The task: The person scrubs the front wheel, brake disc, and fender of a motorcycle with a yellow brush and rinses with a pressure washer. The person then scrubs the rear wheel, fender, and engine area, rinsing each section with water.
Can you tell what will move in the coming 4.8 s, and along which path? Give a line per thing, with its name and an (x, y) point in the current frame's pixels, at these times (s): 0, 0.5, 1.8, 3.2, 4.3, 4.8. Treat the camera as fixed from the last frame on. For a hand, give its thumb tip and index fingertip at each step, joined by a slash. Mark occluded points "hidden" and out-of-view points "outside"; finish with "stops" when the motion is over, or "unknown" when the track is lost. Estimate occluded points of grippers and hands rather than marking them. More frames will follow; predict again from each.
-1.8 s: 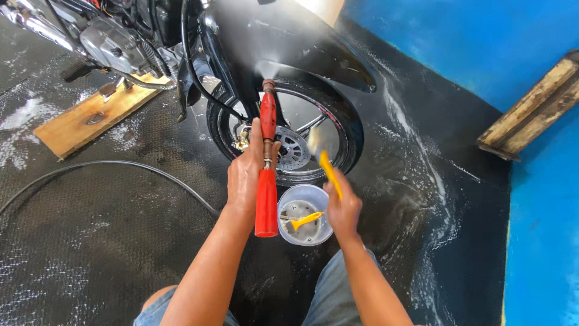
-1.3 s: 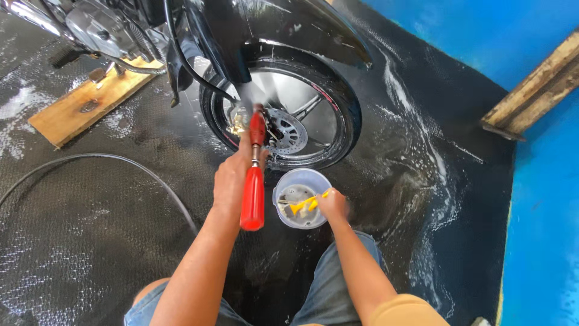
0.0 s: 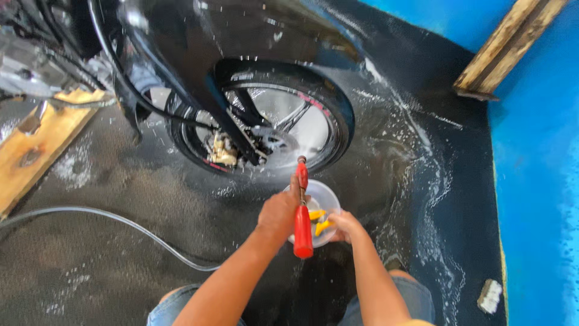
red pressure washer spray gun: (302, 206) (296, 216) hidden outside outside outside
clear plastic bucket: (316, 213) (329, 228) (479, 115) outside outside outside
yellow-handled brush: (321, 227) (343, 247) (440, 183) outside outside outside
yellow-handled brush: (315, 215) (333, 223) outside outside outside outside
right hand: (326, 214)/(322, 209) (349, 237)/(348, 229) (459, 161)/(447, 154) outside outside outside

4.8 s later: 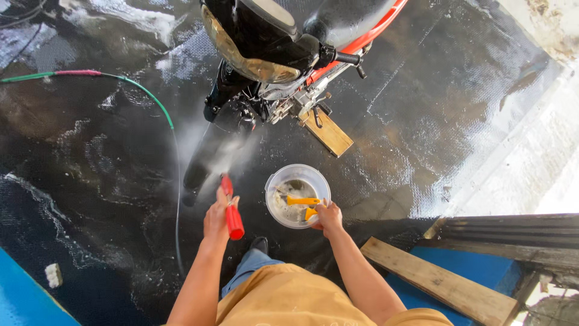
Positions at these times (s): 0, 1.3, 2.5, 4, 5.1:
red pressure washer spray gun: (231, 207) (255, 199) (234, 208) (224, 224) (183, 208)
clear plastic bucket: (298, 197) (303, 192) (260, 201) (262, 192) (262, 192)
yellow-handled brush: (309, 214) (317, 201) (271, 202) (234, 166) (223, 174)
yellow-handled brush: (298, 201) (305, 195) (263, 199) stops
left hand: (237, 198)/(221, 188) (263, 186)/(256, 182) (236, 198)/(227, 193) (229, 214)/(219, 208) (181, 193)/(197, 181)
right hand: (317, 206)/(319, 200) (321, 195)/(322, 190) (271, 196)/(274, 190) (240, 174)/(239, 165) (238, 172)/(236, 165)

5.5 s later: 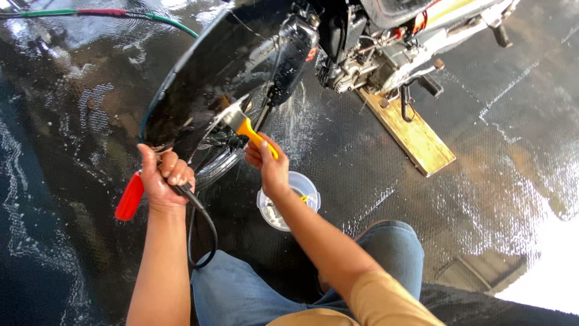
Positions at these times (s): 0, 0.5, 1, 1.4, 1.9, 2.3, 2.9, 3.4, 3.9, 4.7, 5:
red pressure washer spray gun: (141, 183) (113, 157) (116, 154) (118, 156) (115, 157) (118, 158) stops
yellow-handled brush: (247, 129) (244, 120) (224, 132) (224, 129) (227, 148) (222, 143) (228, 133) (232, 133) (249, 119) (248, 125) (252, 121)
left hand: (136, 148)/(163, 162) (112, 117)/(143, 129) (116, 120)/(153, 128) (120, 126)/(159, 130) (122, 123)/(159, 130) (123, 125)/(157, 133) (123, 126)/(153, 133) (122, 123)/(153, 140) (123, 125)/(153, 133) (122, 124)/(150, 136) (121, 123)/(149, 142)
right hand: (258, 149)/(254, 141) (253, 139)/(253, 127) (249, 139)/(250, 129) (231, 151)/(226, 146) (235, 158)/(236, 150) (227, 158)/(227, 148) (241, 141)/(239, 132) (244, 139)/(245, 131) (248, 136)/(245, 134) (248, 143)/(252, 132) (250, 132)/(253, 123)

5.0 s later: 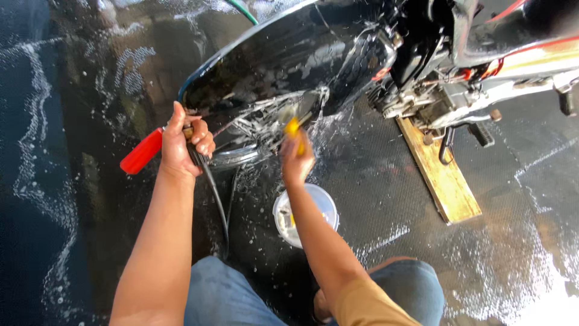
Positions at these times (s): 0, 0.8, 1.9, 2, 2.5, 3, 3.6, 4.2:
red pressure washer spray gun: (157, 141) (158, 139) (149, 131) stops
yellow-handled brush: (293, 128) (261, 136) (215, 159) (212, 166) (219, 158) (250, 157) (252, 157) (266, 151)
left hand: (170, 102)/(192, 127) (171, 102)/(194, 119) (168, 97)/(189, 114) (168, 98)/(189, 116) (169, 98)/(188, 117) (168, 97)/(189, 115) stops
right hand: (288, 139)/(293, 130) (265, 150)/(271, 136) (223, 174)/(225, 162) (218, 179)/(220, 167) (232, 172)/(226, 160) (247, 173)/(252, 162) (249, 165)/(246, 168) (274, 174)/(268, 153)

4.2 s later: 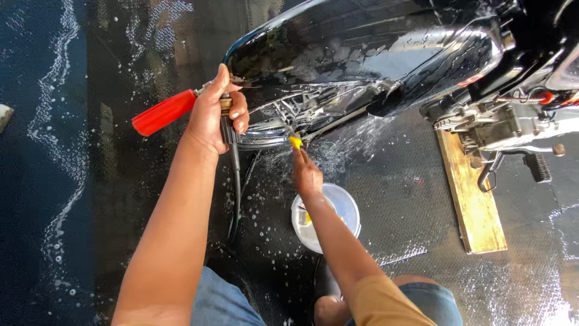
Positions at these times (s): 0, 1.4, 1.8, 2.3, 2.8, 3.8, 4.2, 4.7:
red pressure washer spray gun: (188, 101) (187, 101) (187, 96) (183, 96) (177, 99) (177, 96) stops
yellow-handled brush: (296, 142) (240, 151) (344, 117) (315, 128) (371, 128) (346, 138) (329, 142) (332, 143)
left hand: (217, 65)/(234, 89) (212, 65)/(231, 89) (213, 62)/(231, 87) (208, 61)/(229, 87) (192, 65)/(214, 98) (194, 63)/(218, 94) (196, 59)/(216, 97) (196, 59)/(222, 88)
right hand: (300, 168)/(297, 145) (254, 155)/(248, 151) (360, 149)/(346, 132) (320, 160)/(325, 143) (384, 146)/(380, 128) (348, 150)/(352, 144) (342, 150)/(339, 142) (337, 148)/(336, 139)

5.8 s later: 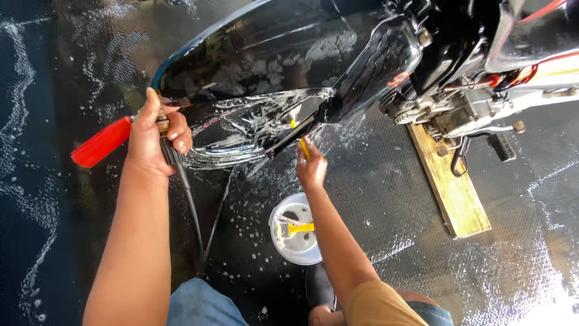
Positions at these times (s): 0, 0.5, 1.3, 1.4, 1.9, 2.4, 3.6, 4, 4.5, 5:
red pressure washer spray gun: (125, 129) (127, 127) (126, 126) (126, 125) (127, 123) (127, 122) (120, 123) (123, 123) (124, 123) (128, 117)
yellow-handled brush: (299, 137) (318, 125) (295, 124) (309, 124) (322, 127) (300, 117) (272, 157) (263, 164) (264, 170) (303, 176)
left hand: (143, 91)/(172, 112) (147, 90)/(172, 113) (146, 87)/(173, 109) (147, 87)/(175, 107) (149, 85)/(174, 106) (150, 86)/(175, 107) (146, 84)/(169, 106) (146, 83)/(169, 105) (148, 80)/(171, 101) (157, 76)/(174, 101)
right hand: (302, 145)/(305, 138) (319, 136)/(321, 129) (309, 136)/(314, 136) (318, 139)/(318, 135) (329, 126)/(323, 120) (313, 134)/(318, 137) (266, 165)/(272, 166) (269, 168)/(263, 167) (273, 168)/(262, 170) (308, 192)/(314, 180)

